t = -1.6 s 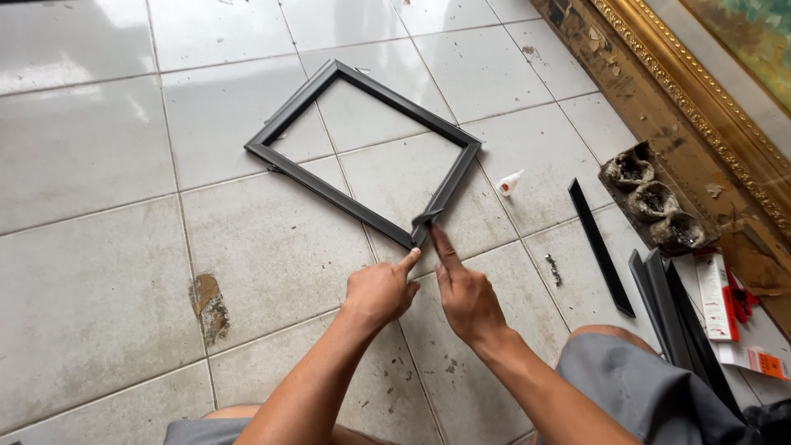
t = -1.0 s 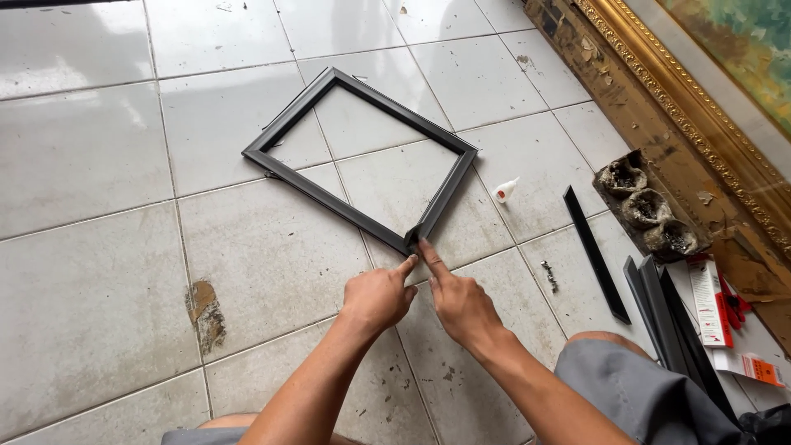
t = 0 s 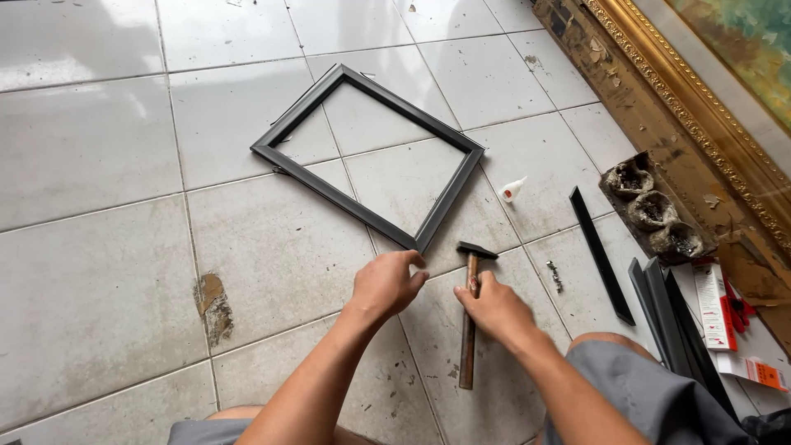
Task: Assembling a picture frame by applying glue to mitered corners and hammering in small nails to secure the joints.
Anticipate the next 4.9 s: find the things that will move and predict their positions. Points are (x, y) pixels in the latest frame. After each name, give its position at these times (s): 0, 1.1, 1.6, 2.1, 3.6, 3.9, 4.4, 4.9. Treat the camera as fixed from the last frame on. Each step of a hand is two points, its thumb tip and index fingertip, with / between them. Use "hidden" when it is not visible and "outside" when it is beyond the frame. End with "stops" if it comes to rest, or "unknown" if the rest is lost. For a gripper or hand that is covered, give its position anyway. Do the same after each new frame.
black picture frame: (368, 156) (378, 149) (347, 146) (373, 154) (407, 152) stops
small metal nail: hidden hidden hidden hidden hidden hidden (560, 268) (537, 271)
left hand: (423, 274)/(423, 266) (224, 193)/(247, 208) (298, 183)/(319, 200) (345, 202)/(365, 216) (458, 269)/(445, 278) (456, 277)/(449, 280) (443, 272)/(442, 276) (439, 269)/(440, 274)
right hand: (456, 291)/(477, 295) (454, 174)/(438, 175) (415, 219)/(440, 189) (431, 279)/(416, 297) (568, 278)/(566, 271) (562, 275)/(559, 276) (568, 270)/(566, 265) (545, 276)/(545, 273)

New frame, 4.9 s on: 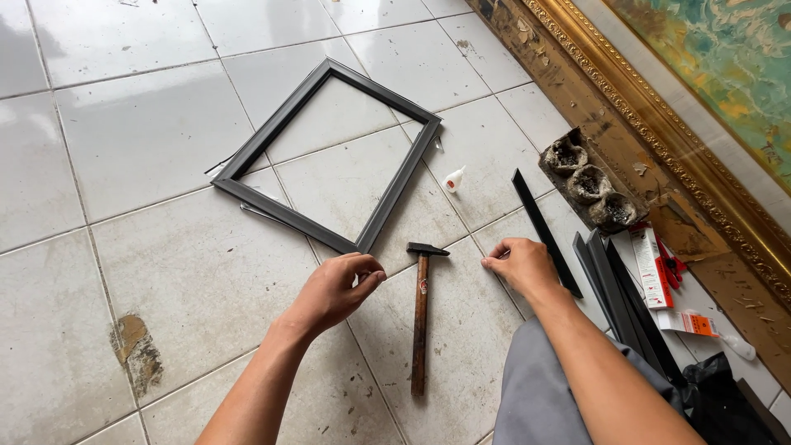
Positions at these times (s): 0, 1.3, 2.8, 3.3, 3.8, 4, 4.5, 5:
wooden-handled hammer: (421, 311) (421, 311) (449, 289) (397, 275) (396, 270) (398, 262) (391, 272) (396, 261)
small metal nail: (484, 261) (362, 245) (359, 246) hidden hidden hidden hidden hidden
left hand: (380, 276)/(382, 280) (358, 278)/(363, 257) stops
right hand: (493, 264)/(493, 261) (365, 245)/(361, 239) (417, 276)/(424, 272) (384, 269)/(375, 233) (382, 262)/(371, 227) (388, 258)/(383, 220) (375, 269)/(362, 234) (381, 258)/(378, 222)

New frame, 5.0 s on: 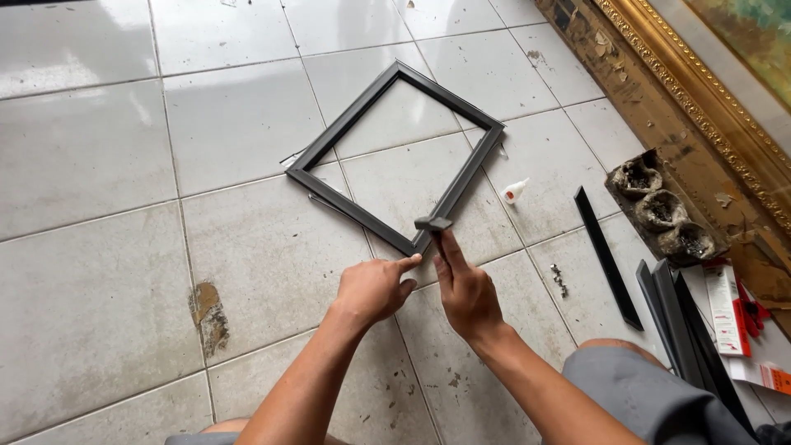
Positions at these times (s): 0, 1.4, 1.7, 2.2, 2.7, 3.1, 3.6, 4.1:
wooden-handled hammer: (454, 266) (476, 311) stops
small metal nail: hidden hidden hidden hidden hidden hidden (516, 271) (490, 246)
left hand: (411, 283)/(416, 260) (428, 257)/(413, 285) (426, 241)/(420, 289) (425, 244)/(423, 282) (427, 269)/(420, 279) (425, 270)/(422, 278) (424, 269)/(422, 277) (415, 284)/(418, 266)
right hand: (438, 261)/(439, 225) (495, 286)/(499, 294) (569, 275)/(570, 268) (560, 279)/(560, 277) (502, 240)/(498, 236) (534, 267)/(528, 260) (519, 280)/(516, 273) (490, 252)/(493, 248)

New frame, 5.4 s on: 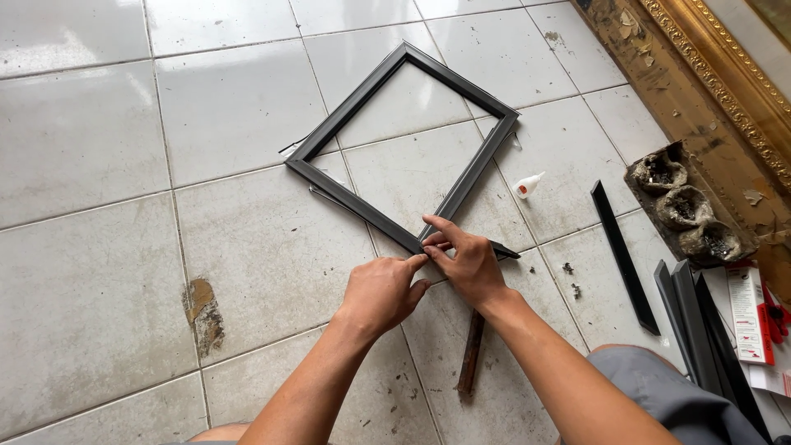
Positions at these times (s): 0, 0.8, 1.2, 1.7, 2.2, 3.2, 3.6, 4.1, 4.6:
wooden-handled hammer: (477, 319) (477, 319) (477, 319) (480, 312) (480, 301) (458, 287) (461, 287) (453, 291) (476, 309)
right hand: (428, 248)/(422, 217) (428, 250)/(422, 216) (429, 249)/(424, 216) (475, 285)/(503, 291) (465, 277)/(472, 243) (444, 274)/(436, 234) (455, 277)/(451, 236) (442, 279)/(432, 237) (466, 279)/(472, 253)

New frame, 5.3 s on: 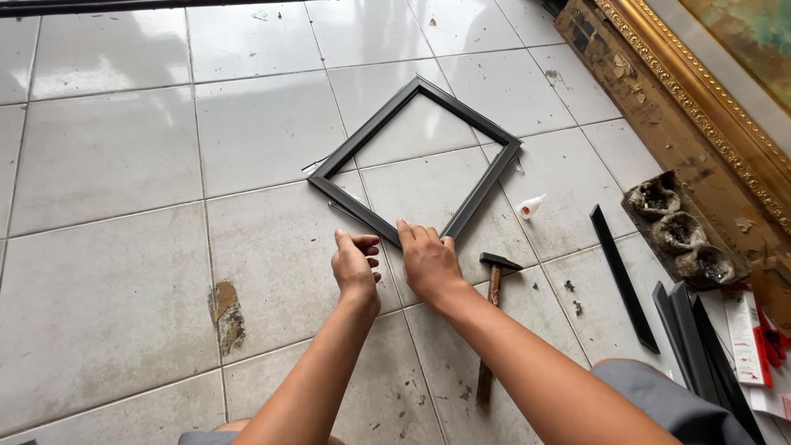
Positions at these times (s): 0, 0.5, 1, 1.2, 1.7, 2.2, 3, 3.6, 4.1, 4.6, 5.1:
black picture frame: (418, 166) (374, 173) (403, 174) (410, 169) (401, 161) (396, 159) (402, 164) stops
small metal nail: hidden hidden hidden hidden hidden hidden hidden hidden hidden (543, 284) (528, 272)
left hand: (340, 233)/(379, 241) (381, 235)/(380, 235) (470, 269)/(465, 274) (420, 227)/(410, 239) (399, 223)/(408, 247) (390, 233)/(400, 253) (403, 232)/(402, 230) (405, 235)/(391, 237) (440, 271)/(440, 260) (450, 308)/(457, 281) (444, 302)/(447, 279)
right hand: (410, 256)/(401, 223) (459, 235)/(431, 221) (464, 235)/(448, 240) (460, 242)/(461, 235) (415, 286)/(437, 255) (428, 267)/(410, 271) (472, 244)/(480, 239) (424, 287)/(429, 252) (494, 267)/(494, 270) (546, 287)/(549, 291) (532, 275)/(531, 275)

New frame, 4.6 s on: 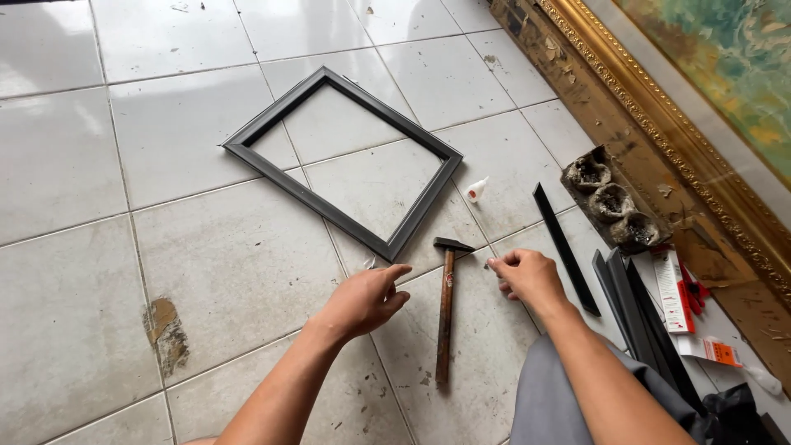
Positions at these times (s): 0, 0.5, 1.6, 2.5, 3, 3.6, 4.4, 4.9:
wooden-handled hammer: (446, 305) (446, 305) (446, 305) (446, 305) (449, 304) (424, 268) (419, 267) (415, 265)
small metal nail: (489, 262) (474, 252) (391, 244) (391, 244) (387, 249) (387, 249) hidden hidden
left hand: (401, 296)/(407, 269) (395, 291)/(397, 267) (390, 295)/(391, 260) stops
right hand: (493, 265)/(496, 268) (478, 255)/(478, 255) (397, 244)/(392, 220) (396, 246)/(392, 220) (438, 281)/(459, 269) (422, 265)/(414, 229) (413, 268)/(408, 233) (414, 267)/(406, 229)

